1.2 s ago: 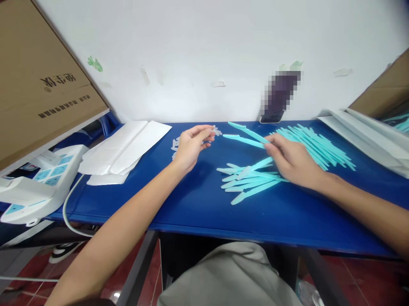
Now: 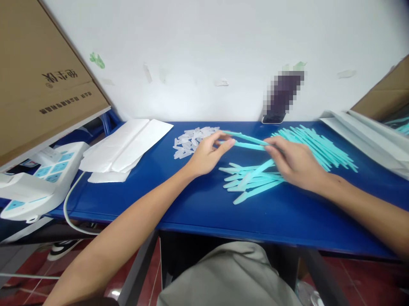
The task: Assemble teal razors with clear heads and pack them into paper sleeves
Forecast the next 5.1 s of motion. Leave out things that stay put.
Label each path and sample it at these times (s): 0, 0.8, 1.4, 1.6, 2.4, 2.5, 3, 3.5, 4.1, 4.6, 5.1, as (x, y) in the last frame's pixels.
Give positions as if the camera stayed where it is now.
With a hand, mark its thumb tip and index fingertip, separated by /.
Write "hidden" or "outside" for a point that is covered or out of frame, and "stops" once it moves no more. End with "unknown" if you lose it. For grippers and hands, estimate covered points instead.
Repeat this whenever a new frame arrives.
teal razor: (248, 145) (249, 145) (249, 156) (248, 161) (248, 161) (248, 161) hidden hidden hidden hidden hidden
teal razor: (247, 138) (251, 136) (248, 145) (248, 148) (247, 147) (246, 152) (245, 155) hidden hidden hidden hidden
bundle of capped teal razors: (253, 179) (253, 179) (253, 179) (253, 179) (253, 179) (253, 179) (253, 179) (249, 172) (239, 165) (235, 139) (240, 150)
clear razor cap: (229, 142) (232, 143) (232, 157) (232, 162) (232, 162) hidden hidden hidden hidden hidden hidden
clear razor cap: hidden hidden (213, 155) (214, 154) (227, 145) (231, 149) hidden hidden hidden hidden hidden
left hand: (233, 139)/(234, 139) (208, 151)/(214, 154) (211, 155)/(210, 157) (212, 155)/(210, 156) (229, 144)/(228, 148) (232, 146)/(232, 150) (235, 155)/(234, 158) (246, 198)/(244, 155) (240, 173)/(242, 166) (253, 135)/(254, 119) (328, 61)/(299, 115)
right hand: (266, 149)/(262, 151) (270, 145)/(268, 150) (265, 149)/(275, 161) (265, 151)/(275, 162) (263, 153)/(272, 162) (261, 155)/(270, 163) (258, 156)/(255, 161) (261, 180)/(242, 155) (248, 166)/(244, 166) (224, 153)/(234, 158) (224, 146)/(220, 139)

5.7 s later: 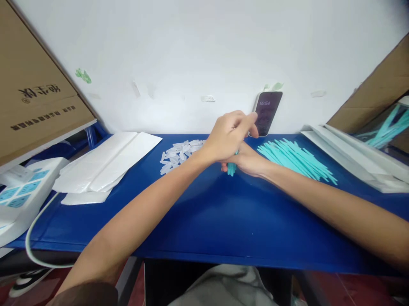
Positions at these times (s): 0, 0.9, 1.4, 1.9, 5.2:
bundle of capped teal razors: (233, 163) (236, 163) (233, 155) (226, 160) hidden
white paper sleeve: (123, 159) (123, 159) (126, 157) (64, 103) outside
left hand: (264, 108)/(256, 137) (277, 125)/(254, 147) (138, 141)/(115, 127) (46, 77)/(103, 97) unknown
right hand: (214, 161)/(224, 159) (216, 160)/(233, 162) (211, 167)/(228, 170) (206, 169)/(228, 175) outside

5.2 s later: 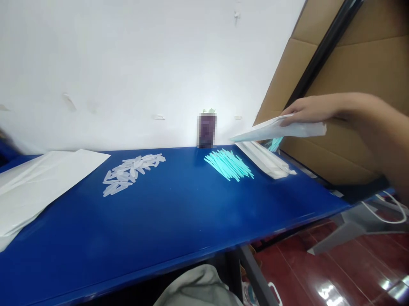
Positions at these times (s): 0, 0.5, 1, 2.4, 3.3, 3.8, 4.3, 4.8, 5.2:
white paper sleeve: (281, 129) (267, 154) (262, 156) stops
bunch of teal razor handles: hidden hidden (215, 160) (182, 191) (182, 195) (182, 195) (184, 193) (180, 196) (179, 198)
right hand: (278, 122)/(282, 123) (258, 149)/(268, 151) (213, 165)/(218, 166) (189, 191)/(181, 191) (189, 205)/(182, 199) (191, 205)/(182, 202) (185, 211)/(178, 211) (188, 208)/(181, 209) (187, 209)/(178, 206)

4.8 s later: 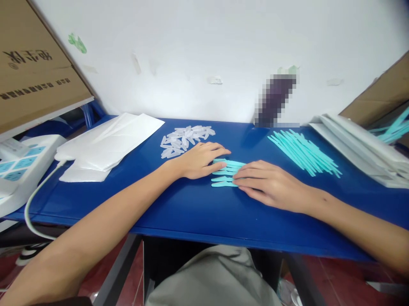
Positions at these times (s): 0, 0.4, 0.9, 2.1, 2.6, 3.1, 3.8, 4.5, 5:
bunch of teal razor handles: (233, 173) (231, 174) (231, 177) (239, 178) (239, 178) (239, 178) (239, 178) (239, 173) (234, 174)
pair of teal razor handles: hidden hidden hidden hidden (279, 144) (269, 143) (254, 144) (238, 155) (230, 157)
left hand: (227, 164)/(231, 155) (222, 156)/(228, 153) (221, 157)/(227, 155) (224, 158)/(228, 156) (225, 158)/(227, 157) (225, 158)/(227, 157) (226, 158)/(227, 158) (224, 164)/(228, 147) (225, 163)/(226, 151)
right hand: (243, 189)/(232, 187) (241, 189)/(230, 183) (241, 186)/(230, 176) (261, 158)/(264, 151) (271, 153)/(269, 152) (265, 156)/(260, 152) (260, 158)/(250, 149) (249, 166)/(234, 157) (244, 176)/(230, 161)

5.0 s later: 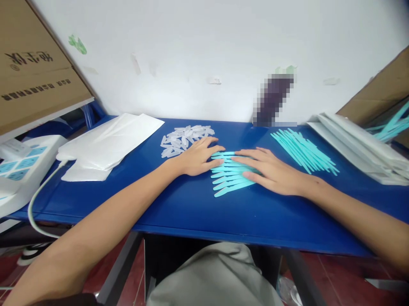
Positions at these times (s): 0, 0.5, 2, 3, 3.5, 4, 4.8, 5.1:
bunch of teal razor handles: (233, 173) (236, 172) (234, 162) stops
teal razor: hidden hidden hidden (246, 151) (249, 158) (239, 182) stops
clear razor cap: hidden hidden (213, 136) (228, 144) (233, 155) (223, 185) stops
clear razor cap: hidden hidden hidden hidden hidden hidden (209, 159) (211, 148)
left hand: (224, 161)/(225, 151) (201, 137)/(202, 134) (215, 134)/(211, 131) (226, 149)/(223, 143) (234, 160)/(235, 159) (191, 143)/(195, 137) (206, 159)/(207, 160) (208, 150)/(205, 152)
right hand: (243, 174)/(229, 160) (248, 183)/(233, 160) (252, 165)/(254, 169) (253, 156)/(246, 155) (251, 163)/(243, 159) (247, 177)/(235, 172) (250, 167)/(244, 168) (256, 162)/(241, 152)

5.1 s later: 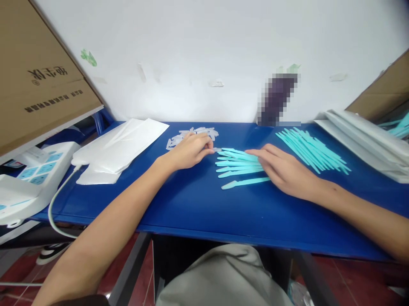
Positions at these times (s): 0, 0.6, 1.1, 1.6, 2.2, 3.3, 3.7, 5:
teal razor: (240, 153) (241, 153) (242, 156) (242, 178) (247, 179) stops
teal razor: hidden hidden hidden hidden (249, 153) (246, 159) (240, 175) (243, 175)
clear razor cap: (216, 150) (222, 148) (225, 164) (228, 180) stops
clear razor cap: hidden hidden hidden (199, 146) (214, 132) (232, 157) (222, 174) (222, 173)
left hand: (213, 152)/(210, 154) (218, 150)/(217, 152) (233, 160)/(232, 157) (195, 146)/(198, 147) (215, 133)/(220, 128) (240, 159)/(238, 160) (205, 144)/(209, 135) (221, 146)/(223, 147)
right hand: (261, 162)/(246, 153) (263, 160)/(247, 152) (260, 165)/(245, 158) (254, 174)/(243, 174) (259, 159)/(261, 162) (259, 164)/(251, 162) (255, 170)/(247, 169) (265, 155)/(262, 154)

